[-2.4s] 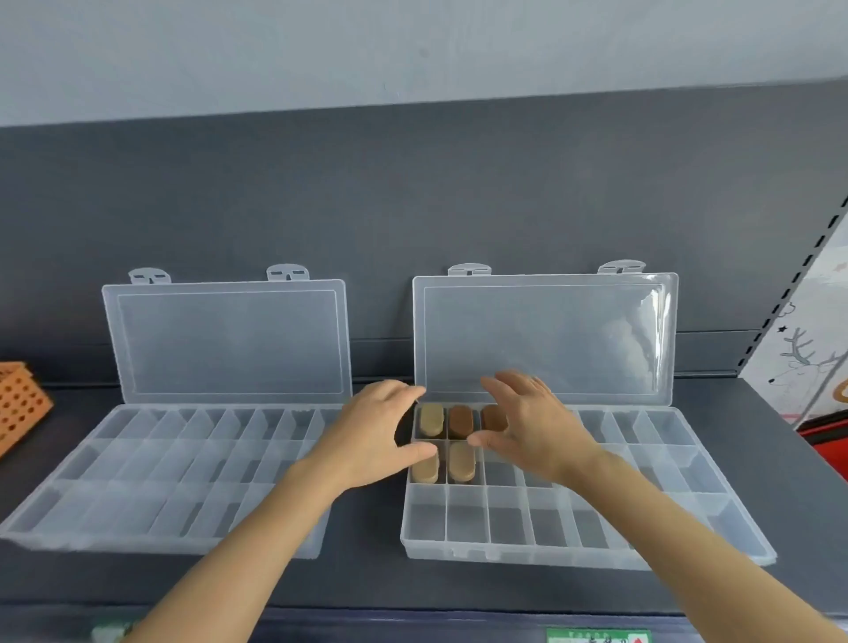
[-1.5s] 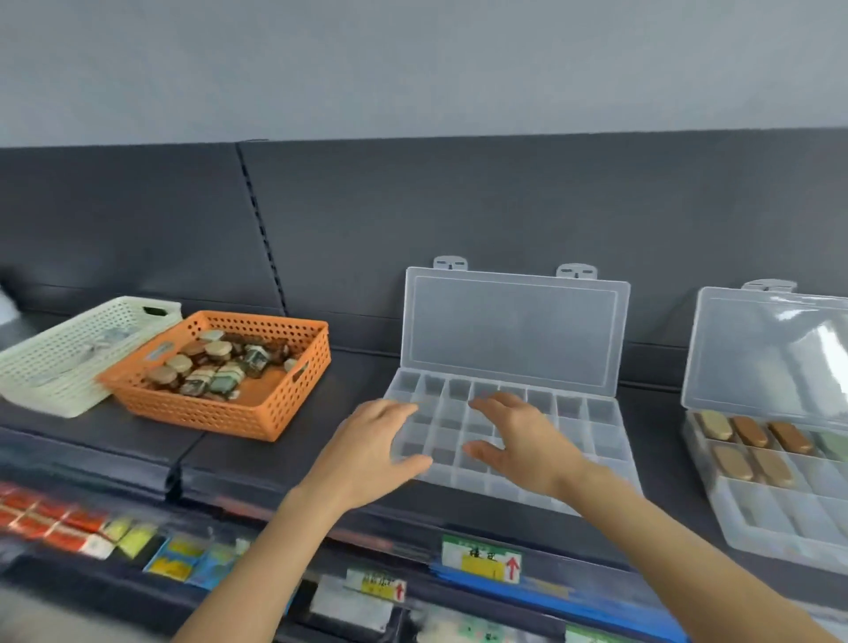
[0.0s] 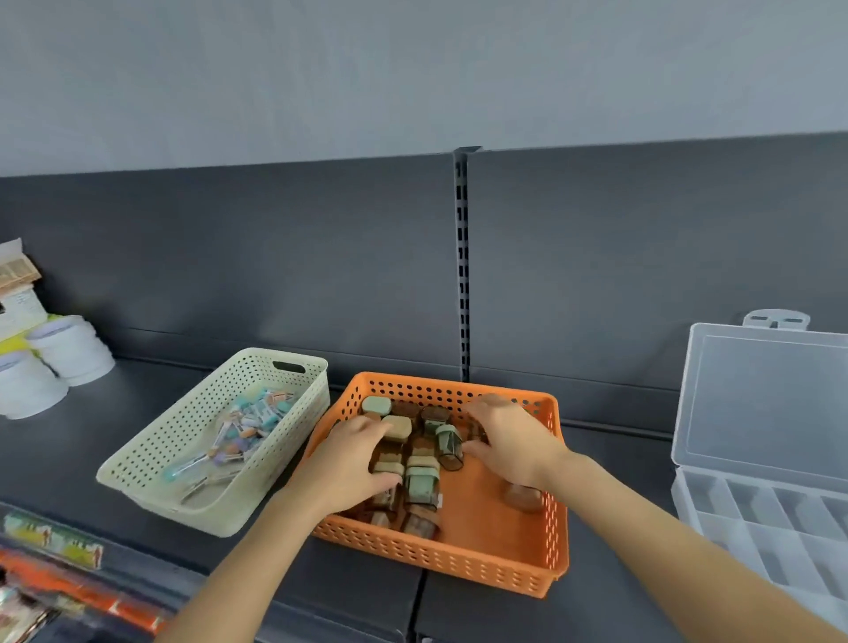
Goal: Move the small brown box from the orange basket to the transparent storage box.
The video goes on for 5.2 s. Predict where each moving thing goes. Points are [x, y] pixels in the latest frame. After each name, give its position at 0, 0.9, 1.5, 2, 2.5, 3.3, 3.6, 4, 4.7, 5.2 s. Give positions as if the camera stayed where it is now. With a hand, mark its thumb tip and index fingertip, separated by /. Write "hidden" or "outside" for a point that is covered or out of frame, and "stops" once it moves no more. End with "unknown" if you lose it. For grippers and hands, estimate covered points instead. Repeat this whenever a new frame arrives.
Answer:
small green-lidded box: [435, 419] [435, 419] [434, 426] [450, 421] [522, 409] outside outside outside outside outside
small green-lidded box: [449, 447] [445, 444] [476, 413] [501, 408] [591, 406] outside outside outside outside outside
small brown box: hidden hidden hidden [516, 435] [596, 445] outside outside outside outside outside
left hand: [404, 469]/[398, 410] [402, 437]/[421, 397] [439, 431]/[445, 390] [452, 413]/[456, 394] [522, 401]/[536, 375] outside outside outside outside outside
right hand: [465, 444]/[467, 423] [448, 465]/[443, 422] [477, 432]/[476, 388] [503, 429]/[508, 387] [585, 432]/[598, 394] outside outside outside outside outside

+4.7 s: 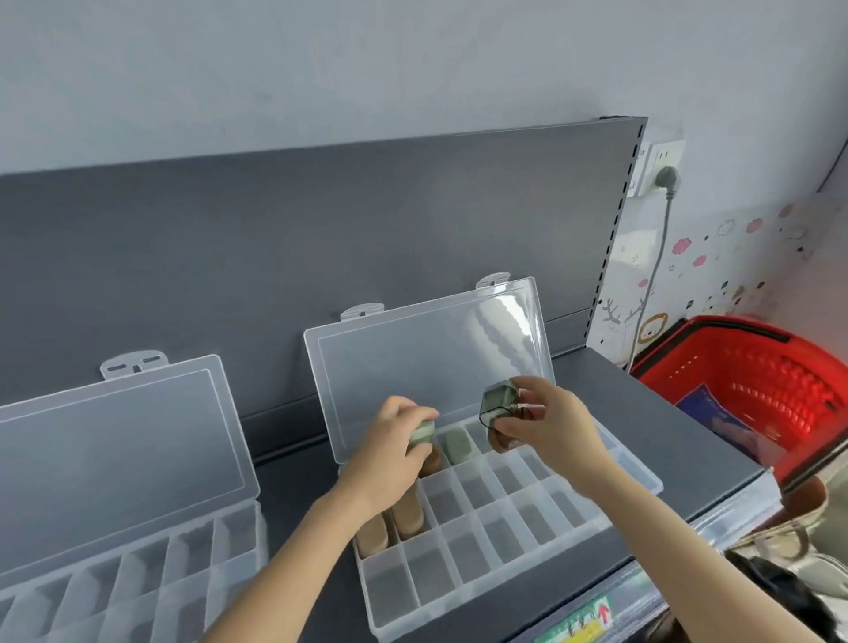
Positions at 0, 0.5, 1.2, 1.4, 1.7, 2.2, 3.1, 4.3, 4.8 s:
small green-lidded box: [423, 432] [475, 410] [483, 433] stops
small green-lidded box: [498, 403] [526, 381] [545, 379] [545, 374] [543, 357] [576, 372] [539, 395] [538, 413] [538, 413]
small brown box: [502, 436] [536, 411] [555, 409] [555, 406] [542, 387] [508, 404] [514, 424] stops
left hand: [429, 434]/[440, 405] [483, 412]/[477, 381] [506, 442]/[491, 409] [525, 434]/[496, 384] [547, 396]/[526, 371] [517, 418]/[508, 386] [510, 449]/[484, 391] [422, 480]/[386, 420] outside/[34, 632]
right hand: [499, 423]/[505, 385] [532, 401]/[527, 366] [550, 401]/[544, 367] [552, 393]/[547, 365] [550, 375]/[538, 354] [565, 389]/[565, 364] [540, 412]/[520, 376] [453, 450]/[429, 407] outside/[136, 571]

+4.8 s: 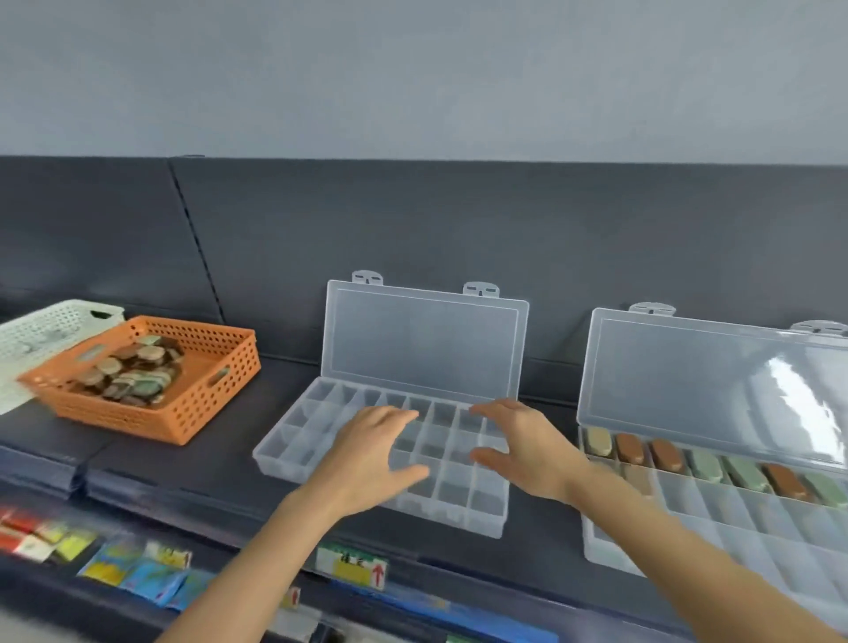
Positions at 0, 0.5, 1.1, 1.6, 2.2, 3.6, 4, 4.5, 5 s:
small tan-lidded box: hidden hidden hidden hidden hidden [105, 328] [100, 326] [116, 328] [163, 330]
small tan-lidded box: hidden hidden hidden hidden hidden [149, 352] [153, 356] [163, 344] [191, 324]
left hand: [430, 460]/[420, 400] [211, 466]/[214, 412] [134, 381]/[133, 349] [163, 379]/[168, 345] [186, 388]/[194, 356] [100, 336]/[113, 307] [99, 335]/[110, 306] [114, 337]/[121, 311] [158, 341]/[170, 313]
right hand: [469, 447]/[466, 400] [269, 436]/[277, 402] [194, 356]/[204, 349] [198, 363]/[207, 350] [212, 348]/[220, 343] [139, 356]/[164, 336] [144, 360]/[168, 346] [151, 339]/[180, 327] [190, 317]/[196, 315]

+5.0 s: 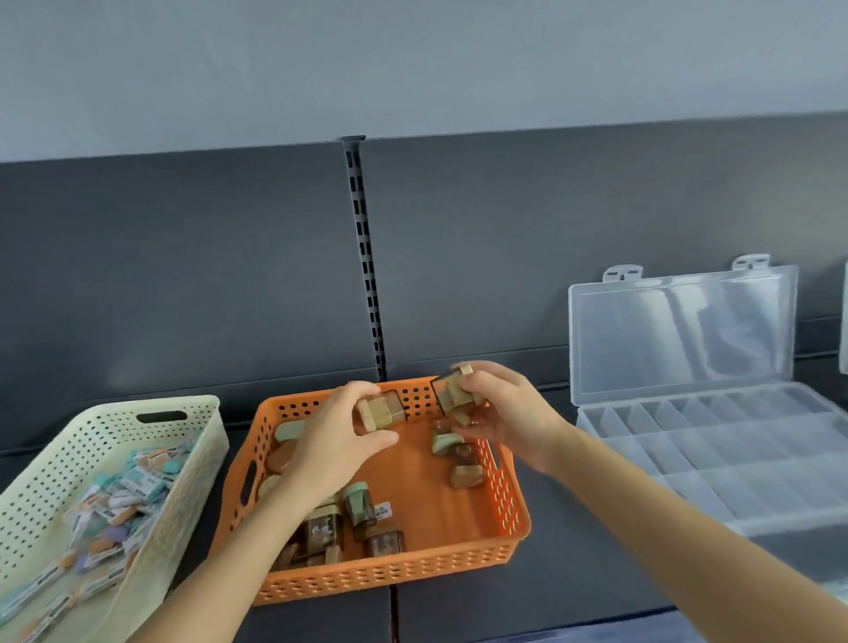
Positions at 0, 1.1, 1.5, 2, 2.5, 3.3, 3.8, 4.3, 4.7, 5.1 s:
small tan-lidded box: [380, 411] outside outside outside outside outside stops
small tan-lidded box: [453, 390] outside outside outside outside outside outside outside outside outside
small light-brown box: [465, 414] outside outside outside outside outside outside outside outside outside
left hand: [397, 430]/[383, 382] outside outside outside outside outside outside outside outside outside
right hand: [457, 381]/[445, 376] outside outside outside outside outside outside outside outside outside

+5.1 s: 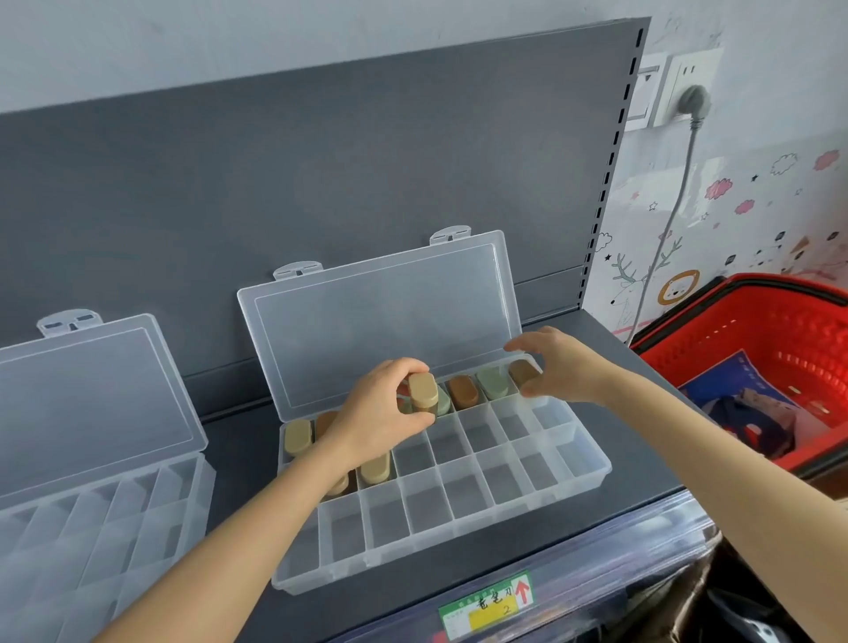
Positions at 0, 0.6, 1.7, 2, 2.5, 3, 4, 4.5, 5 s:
small tan-lidded box: [421, 391] [411, 444] [405, 448] stops
left hand: [434, 413]/[430, 369] [421, 477]/[420, 422] [266, 502]/[238, 417] [42, 636]/[17, 524] outside outside outside outside outside
right hand: [521, 382]/[503, 346] [446, 378]/[449, 352] [300, 467]/[299, 414] [110, 571]/[128, 483] outside outside outside outside outside

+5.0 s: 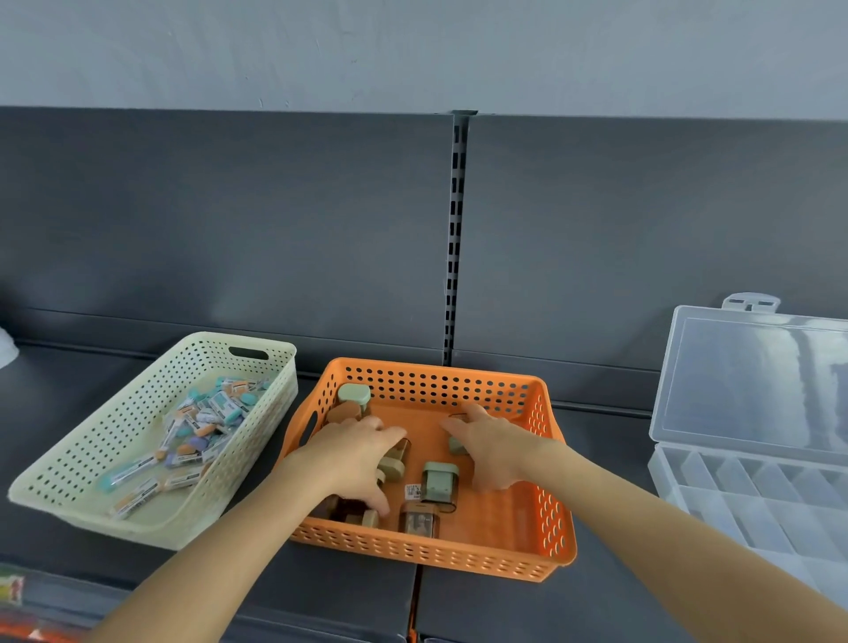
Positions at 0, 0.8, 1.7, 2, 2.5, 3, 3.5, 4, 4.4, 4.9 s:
pair of small green and beige boxes: [419, 475] [435, 473] [453, 478] [448, 434] [427, 422] [496, 411] outside outside outside outside
pair of small green and brown boxes: [462, 445] [470, 432] [506, 408] [511, 403] [512, 406] [568, 423] outside outside outside outside
left hand: [393, 505]/[410, 421] [408, 481]/[427, 428] [421, 479]/[460, 446] [446, 441]/[446, 384] [439, 417]/[426, 376] [490, 412]/[485, 361] [803, 470]/[784, 403] outside outside outside
right hand: [479, 478]/[441, 422] [466, 467]/[453, 414] [485, 409]/[490, 365] [503, 388]/[492, 374] [521, 371]/[486, 368] [568, 403]/[540, 392] outside outside outside outside

